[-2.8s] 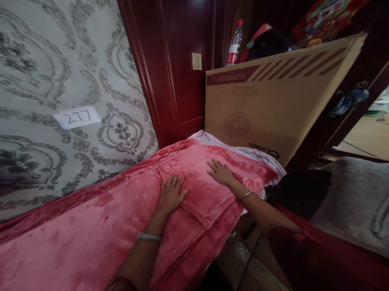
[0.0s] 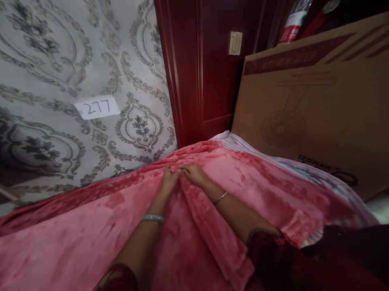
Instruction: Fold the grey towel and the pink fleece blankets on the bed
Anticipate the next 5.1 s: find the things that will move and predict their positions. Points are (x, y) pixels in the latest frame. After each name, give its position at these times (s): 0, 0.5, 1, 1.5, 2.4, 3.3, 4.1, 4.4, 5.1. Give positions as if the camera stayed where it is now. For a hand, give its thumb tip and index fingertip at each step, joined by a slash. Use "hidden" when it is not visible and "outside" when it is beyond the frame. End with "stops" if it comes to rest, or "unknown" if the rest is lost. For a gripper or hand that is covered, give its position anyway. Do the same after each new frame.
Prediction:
pink fleece blanket: (158, 226) (174, 215) (176, 217) (173, 214) (158, 237) (155, 240) (155, 244) (154, 245) (155, 241)
left hand: (178, 170)/(172, 166) (176, 172)/(177, 175) (176, 171)/(177, 174) (178, 170)/(177, 173) (235, 235)/(236, 210) (236, 263)/(236, 267) (231, 262)/(236, 264) (238, 274)/(237, 280) (226, 248)/(225, 227)
right hand: (183, 170)/(179, 168) (210, 158)/(210, 154) (212, 157)/(213, 153) (213, 164)/(214, 158) (243, 178)/(244, 168) (273, 196)/(267, 186) (284, 226)/(267, 216) (288, 241)/(273, 229) (274, 214)/(269, 198)

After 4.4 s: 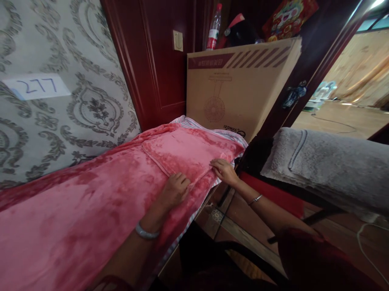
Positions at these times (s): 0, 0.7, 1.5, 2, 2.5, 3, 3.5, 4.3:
pink fleece blanket: (134, 194) (133, 193) (119, 196) (120, 200) (131, 200) (143, 191) (140, 190) (132, 188)
left hand: (189, 186)/(188, 189) (183, 181)/(182, 173) (165, 172)/(167, 179) (156, 172)/(158, 172) (149, 154)/(146, 153) (147, 144)/(143, 141) unknown
right hand: (214, 168)/(208, 166) (210, 160)/(208, 154) (169, 166)/(166, 156) (163, 175)/(160, 164) stops

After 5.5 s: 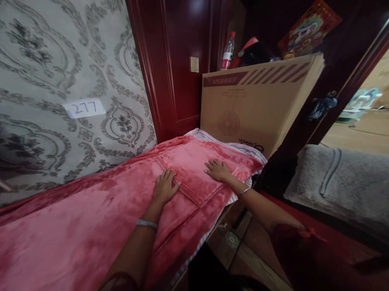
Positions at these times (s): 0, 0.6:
left hand: (178, 182)/(176, 175) (178, 184)/(180, 181)
right hand: (205, 170)/(204, 163) (198, 161)/(197, 155)

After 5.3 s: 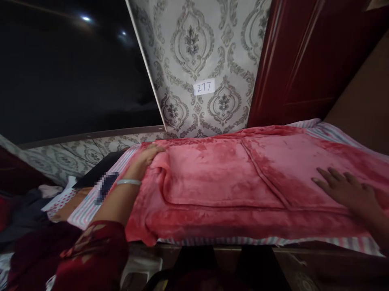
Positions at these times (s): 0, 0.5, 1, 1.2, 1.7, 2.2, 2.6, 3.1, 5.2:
pink fleece blanket: hidden (258, 172) (255, 175) (257, 175) (254, 174) (254, 174) (253, 175) (247, 177) (256, 173)

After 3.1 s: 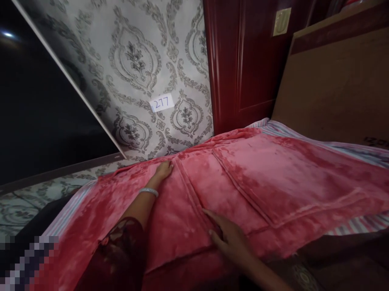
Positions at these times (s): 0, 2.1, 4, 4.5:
pink fleece blanket: (228, 194) (234, 188) hidden (226, 183)
left hand: (171, 167)/(172, 163) (183, 161)/(183, 157) unknown
right hand: (211, 231)/(202, 211) (254, 223)/(243, 215) (185, 246)/(173, 221) (185, 215)/(172, 202)

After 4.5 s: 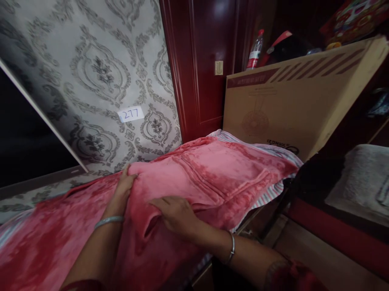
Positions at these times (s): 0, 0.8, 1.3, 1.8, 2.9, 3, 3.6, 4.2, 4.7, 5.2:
pink fleece blanket: (194, 182) (185, 198) (185, 198) (185, 198) (185, 198) (185, 198) (185, 198) (186, 195) (191, 192) (198, 186)
left hand: (138, 174)/(132, 162) (126, 199)/(125, 187) (144, 195)/(144, 187) (153, 184)/(151, 177) (161, 181)/(159, 173) (160, 180)/(159, 173) (164, 176)/(164, 173) (186, 176)/(176, 172) (202, 189)/(194, 176) (200, 177)/(195, 164)
right hand: (161, 212)/(148, 203) (135, 239)/(135, 214) (160, 221)/(161, 200) (164, 195)/(161, 186) (157, 220)/(162, 199) (158, 224)/(162, 201) (173, 243)/(169, 219) (223, 231)/(212, 227) (232, 225)/(221, 224) (220, 206)/(215, 197)

